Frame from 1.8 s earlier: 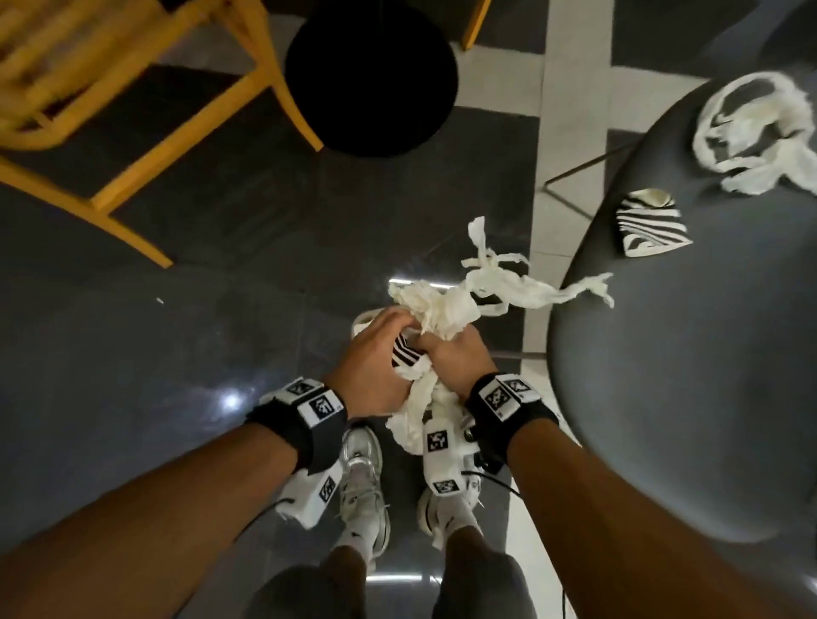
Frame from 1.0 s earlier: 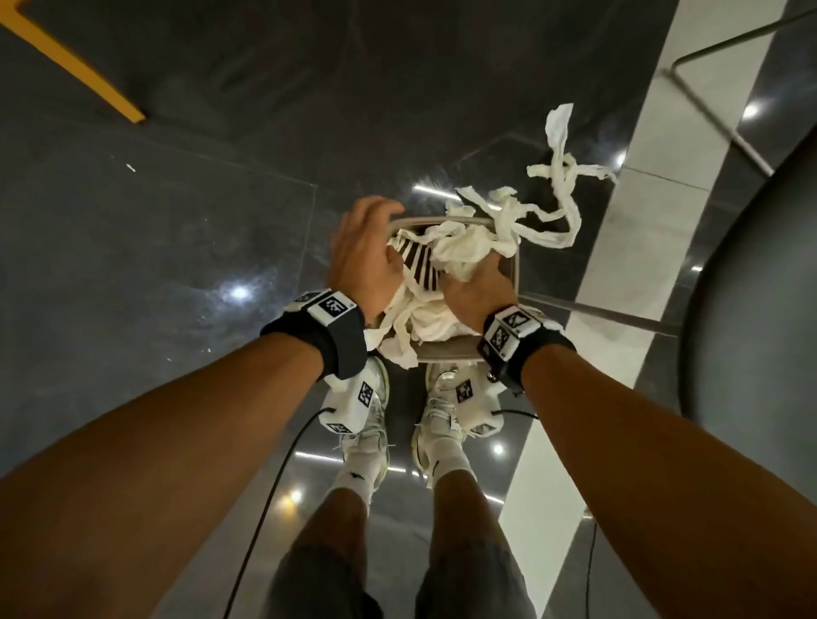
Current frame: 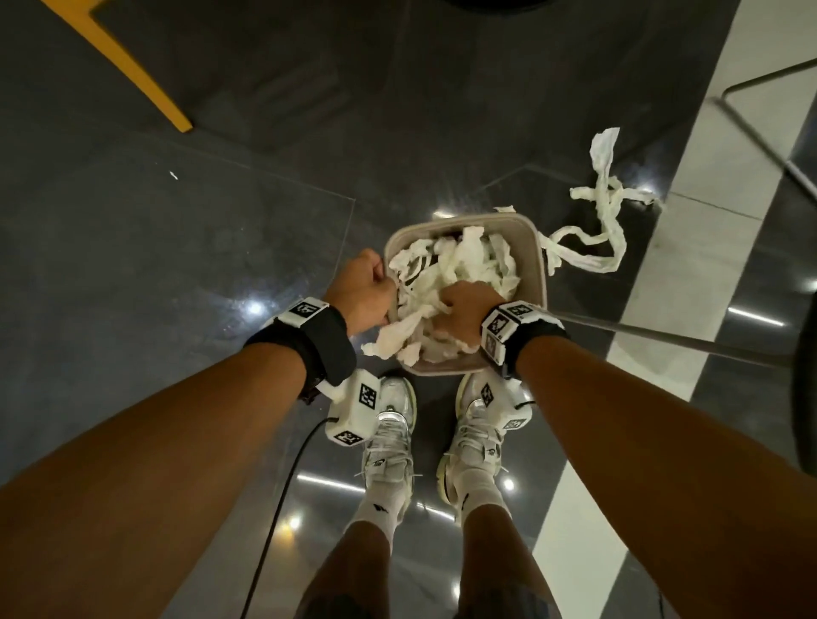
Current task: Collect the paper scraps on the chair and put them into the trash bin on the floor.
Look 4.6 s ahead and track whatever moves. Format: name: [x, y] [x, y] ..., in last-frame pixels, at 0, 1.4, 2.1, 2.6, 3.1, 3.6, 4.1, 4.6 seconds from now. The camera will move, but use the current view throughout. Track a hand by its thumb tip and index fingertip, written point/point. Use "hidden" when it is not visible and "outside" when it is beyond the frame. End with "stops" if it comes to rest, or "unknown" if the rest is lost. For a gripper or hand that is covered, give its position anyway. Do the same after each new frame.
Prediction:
bunch of white tissue and striped paper scraps: [447, 274] [491, 115] [477, 120] [432, 147] [417, 249] [461, 241] [462, 265] [453, 283]
long twisted white tissue strip: [606, 211] [538, 238] [446, 277] [451, 308] [441, 200] hidden hidden hidden
small white tissue scrap: hidden [386, 278] [378, 295] [405, 250] [416, 123] hidden hidden hidden
small beige trash bin: [465, 294] [490, 100] [463, 106] [430, 125] [440, 230] [467, 255] [470, 283] [472, 287]
left hand: [390, 281]/[384, 279] [425, 90]/[418, 107] [405, 100]/[398, 115] [375, 149]/[370, 156] [379, 239]/[374, 231] [398, 256]/[403, 243] [405, 264]/[405, 261] [413, 277]/[412, 267]
right hand: [425, 326]/[437, 306] [505, 202]/[549, 174] [388, 284]/[392, 280] [436, 268]/[428, 256] [448, 195]/[440, 176] [434, 312]/[400, 273] [425, 293]/[418, 280] [457, 289]/[458, 269]

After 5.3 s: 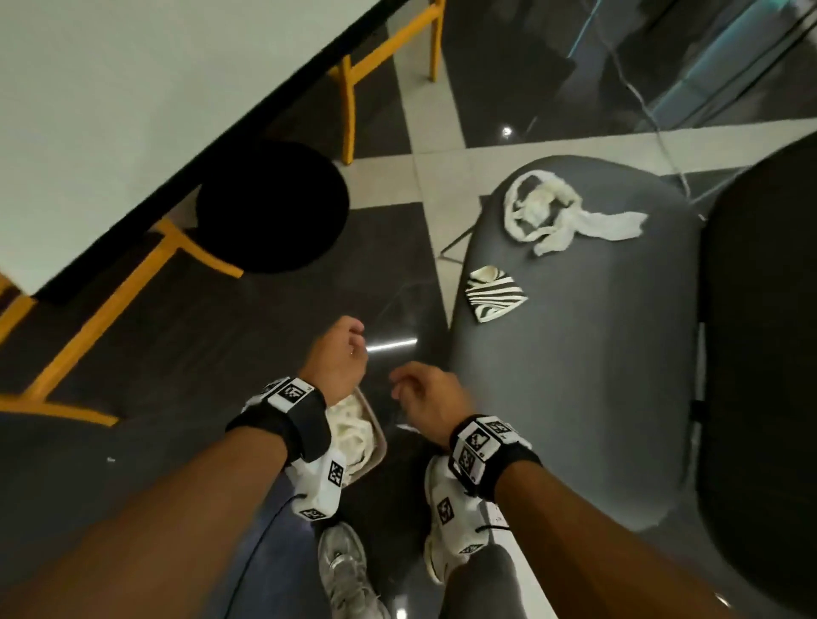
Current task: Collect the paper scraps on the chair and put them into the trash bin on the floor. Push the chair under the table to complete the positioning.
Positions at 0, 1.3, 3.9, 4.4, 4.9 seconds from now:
crushed zebra-striped paper cup: [493, 295] [484, 272] [305, 450] stops
looped white tissue strip: [555, 214] [529, 256] [341, 429] stops
left hand: [357, 347]/[361, 333] [470, 285]/[475, 264] unknown
right hand: [399, 389]/[384, 386] [541, 266]/[533, 255] unknown

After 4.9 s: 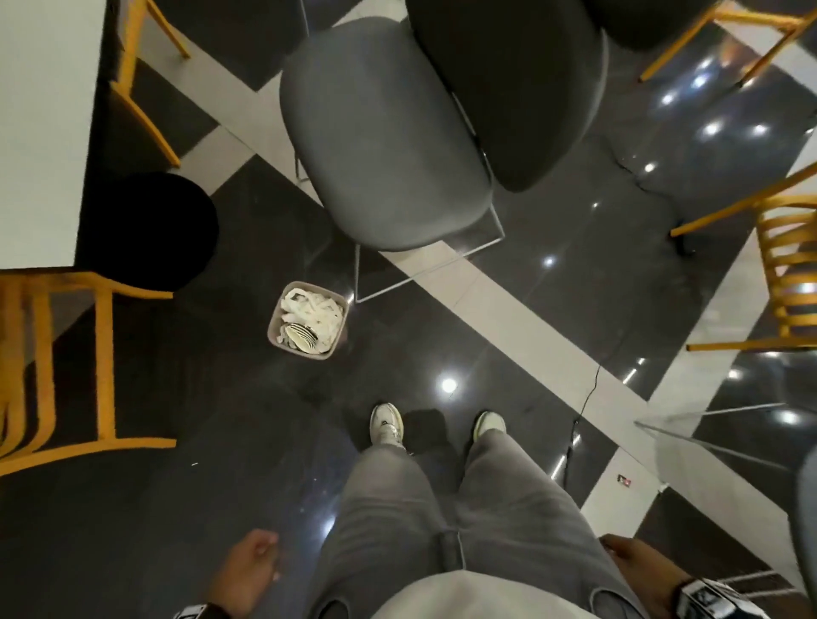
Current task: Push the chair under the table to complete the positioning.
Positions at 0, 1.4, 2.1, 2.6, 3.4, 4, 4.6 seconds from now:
left hand: [270, 552]/[275, 549] [532, 286]/[533, 282] [565, 123]/[567, 122] outside outside outside outside
right hand: [583, 550]/[585, 561] [782, 281]/[784, 296] [699, 52]/[706, 66] outside/[660, 1] outside outside outside

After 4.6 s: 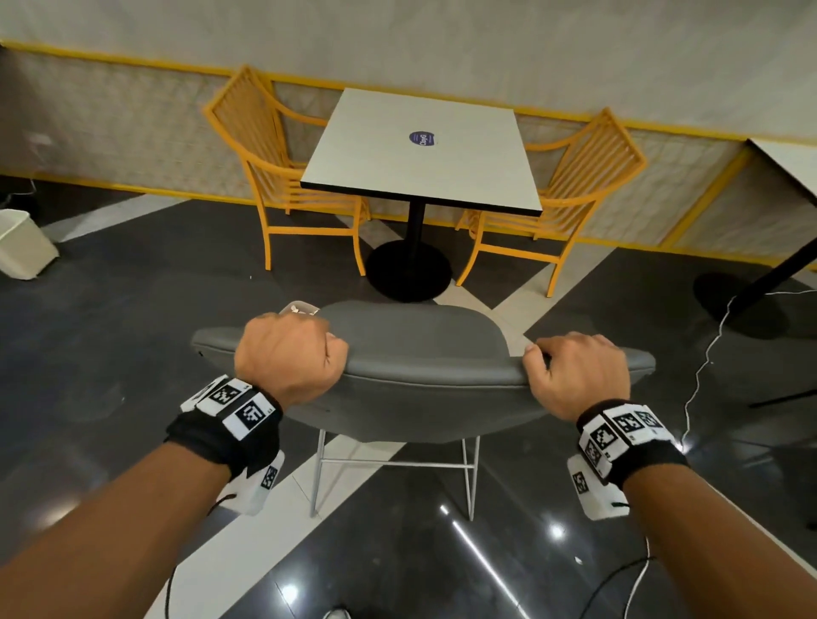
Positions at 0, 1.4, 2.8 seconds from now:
left hand: [326, 338]/[303, 360] [363, 168]/[347, 183] [368, 134]/[355, 151]
right hand: [534, 347]/[555, 378] [495, 186]/[508, 204] [488, 151]/[499, 168]

